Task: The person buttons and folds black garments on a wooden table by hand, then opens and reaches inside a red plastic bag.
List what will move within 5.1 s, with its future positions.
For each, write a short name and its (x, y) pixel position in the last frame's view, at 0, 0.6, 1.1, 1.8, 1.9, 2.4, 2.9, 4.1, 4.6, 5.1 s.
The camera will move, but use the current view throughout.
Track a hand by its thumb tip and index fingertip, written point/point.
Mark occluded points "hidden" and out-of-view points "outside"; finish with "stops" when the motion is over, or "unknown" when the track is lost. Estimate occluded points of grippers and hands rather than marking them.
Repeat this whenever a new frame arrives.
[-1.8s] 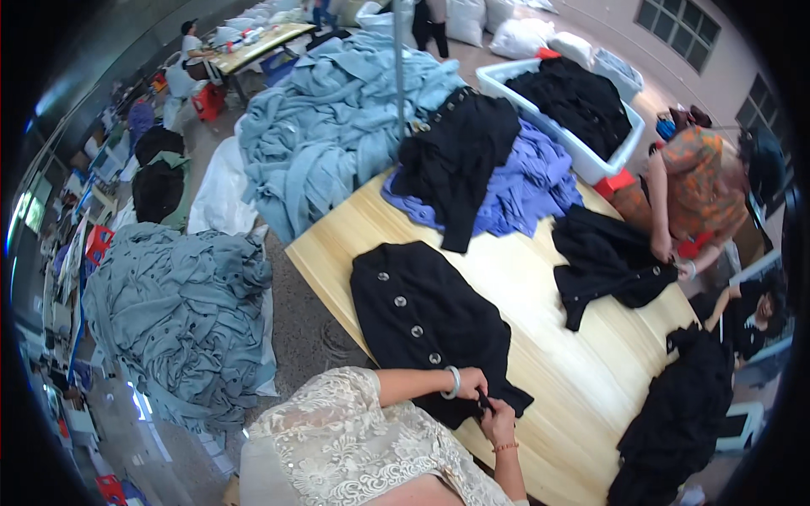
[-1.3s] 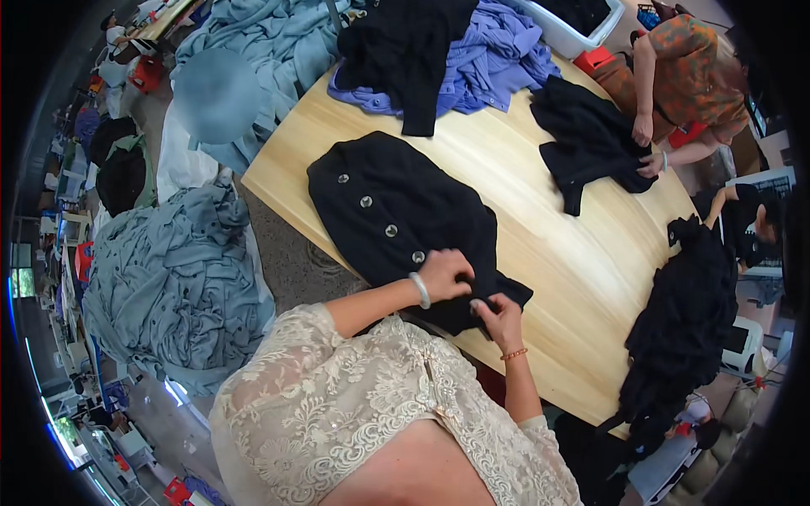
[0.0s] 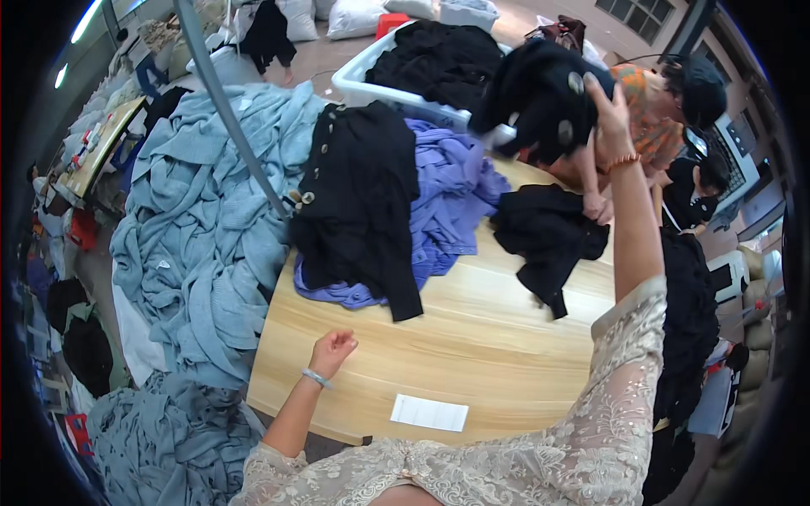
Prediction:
black buttoned cardigan: (358, 196) (364, 183) (382, 184) (488, 342) (516, 351) (503, 387) (450, 386) (441, 376) (451, 388) (446, 387)
left hand: (354, 343)/(353, 336) (353, 247)/(340, 235) (384, 237)/(378, 226) (429, 275)/(450, 283) (462, 289)/(480, 299) (435, 422)/(441, 409) (376, 426)/(377, 410) (360, 344)/(370, 337) (355, 423)/(355, 407) (349, 417)/(347, 409)
right hand: (589, 77)/(591, 71) (324, 218)/(362, 177) (386, 180)/(393, 159) (564, 398)/(572, 362) (587, 408)/(599, 371) (594, 423)/(608, 393) (514, 430)/(516, 419) (569, 333)/(565, 321) (513, 409)/(524, 390) (544, 399)/(547, 411)

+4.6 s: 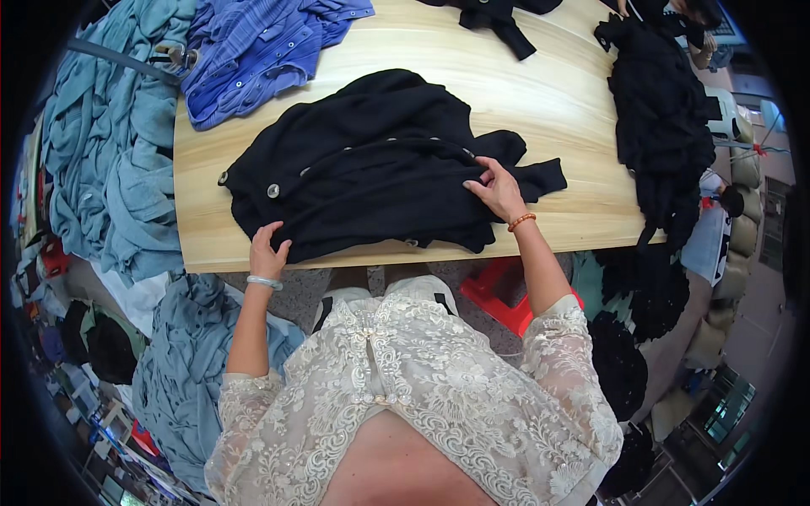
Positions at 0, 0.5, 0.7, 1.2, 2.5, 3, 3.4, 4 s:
black buttoned cardigan: (386, 171) (373, 168) (362, 174) (357, 175) (362, 162) (357, 161) (363, 173) (364, 169)
left hand: (286, 242)/(279, 223) (275, 236)/(272, 228) (285, 217)/(280, 211) (293, 232)/(290, 228) (311, 200)/(312, 198) (301, 203)/(305, 196) (285, 214)/(288, 205) (323, 210)/(331, 197)
right hand: (469, 186)/(479, 161) (504, 168)/(513, 186) (499, 155)/(502, 147) (298, 234)/(297, 223) (308, 214)/(305, 196) (316, 205)/(312, 193) (330, 213)/(331, 207) (340, 226)/(337, 216)

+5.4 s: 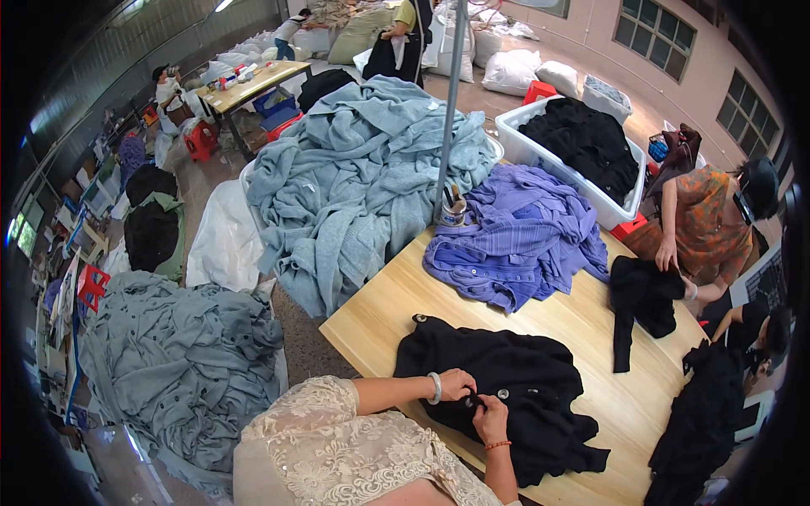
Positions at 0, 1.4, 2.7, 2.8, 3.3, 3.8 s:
left hand: (467, 395)/(472, 393) (505, 407)/(505, 404) (486, 414)/(495, 412) (489, 415)/(496, 415) (492, 421)/(489, 420) (486, 425)/(485, 424)
right hand: (480, 407)/(480, 398) (499, 416)/(511, 403) (480, 429)/(485, 428) (478, 430)/(485, 430) (489, 433)/(502, 423) (481, 435)/(495, 426)

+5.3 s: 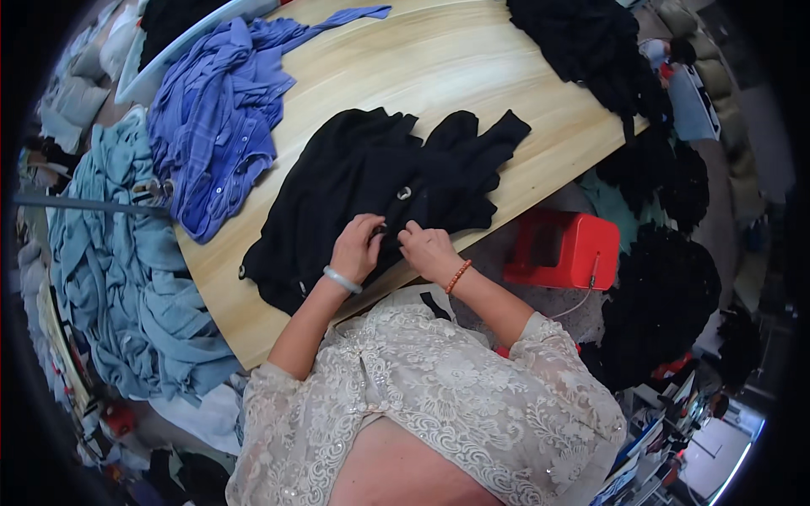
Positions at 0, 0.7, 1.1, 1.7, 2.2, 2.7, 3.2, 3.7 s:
black buttoned cardigan: (367, 196) (354, 214) (347, 215) (349, 219) (368, 194) (362, 200) (369, 191) (373, 187)
left hand: (377, 239)/(381, 224) (406, 223)/(403, 225) (395, 237)/(396, 226) (388, 248)/(391, 239) (388, 237)/(386, 225) (404, 219)/(399, 216) (405, 220)/(402, 217) (404, 230)/(404, 222)
right hand: (411, 250)/(409, 243) (412, 242)/(406, 222) (404, 236)/(397, 219) (411, 244)/(403, 238) (433, 243)/(432, 234) (423, 233)/(420, 226) (418, 230)/(409, 214) (426, 221)/(412, 217)

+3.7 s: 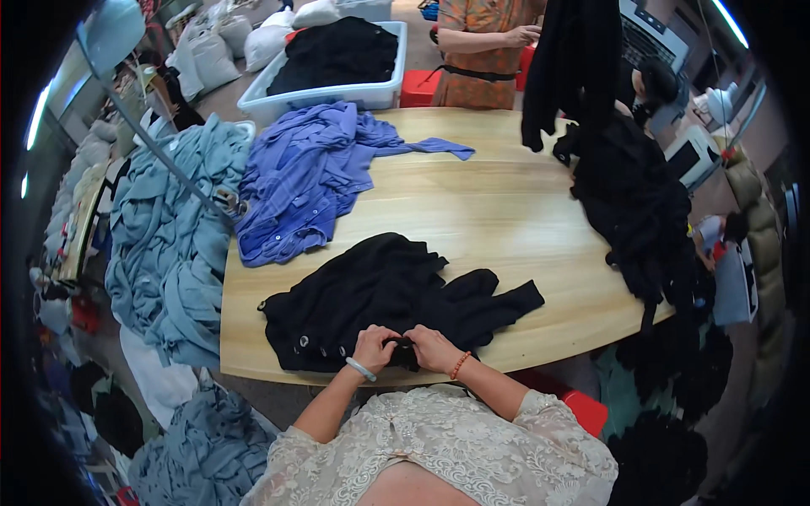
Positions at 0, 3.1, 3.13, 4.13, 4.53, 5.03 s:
black buttoned cardigan: hidden (370, 332) (370, 332) (366, 331) (363, 316) (369, 320)
left hand: (394, 344)/(397, 339) (316, 353)/(312, 332) (317, 351)/(312, 333) (283, 325)/(283, 310) (286, 310)/(286, 294) (309, 375)/(302, 355)
right hand: (415, 345)/(406, 337) (423, 338)/(417, 305) (424, 338)/(417, 306) (412, 306)/(403, 297) (444, 237)/(428, 229) (428, 339)/(416, 331)

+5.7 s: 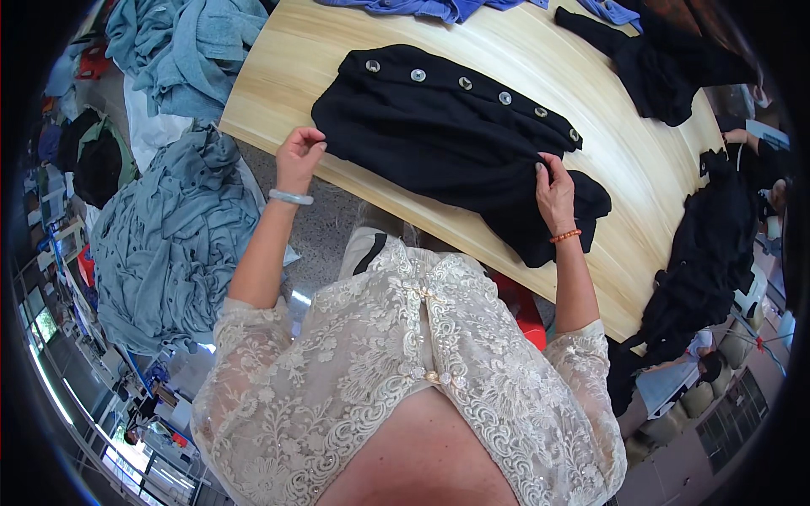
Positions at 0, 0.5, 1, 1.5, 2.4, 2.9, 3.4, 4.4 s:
black buttoned cardigan: (449, 142) (452, 140) (455, 139) (479, 129) (485, 147) (500, 140) (474, 127) (472, 144)
left hand: (324, 146)/(322, 136) (347, 148)/(335, 121) (356, 134)/(358, 120) (396, 145)/(399, 133) (317, 147)/(334, 131) (340, 92)/(347, 87) (355, 77)/(351, 61) (393, 144)/(391, 135)
right hand: (539, 164)/(540, 157) (539, 155)/(539, 147) (500, 211)/(517, 174) (419, 178)/(422, 143) (557, 276)/(575, 266) (613, 146)/(612, 157) (562, 110)/(560, 109) (513, 176)/(514, 152)

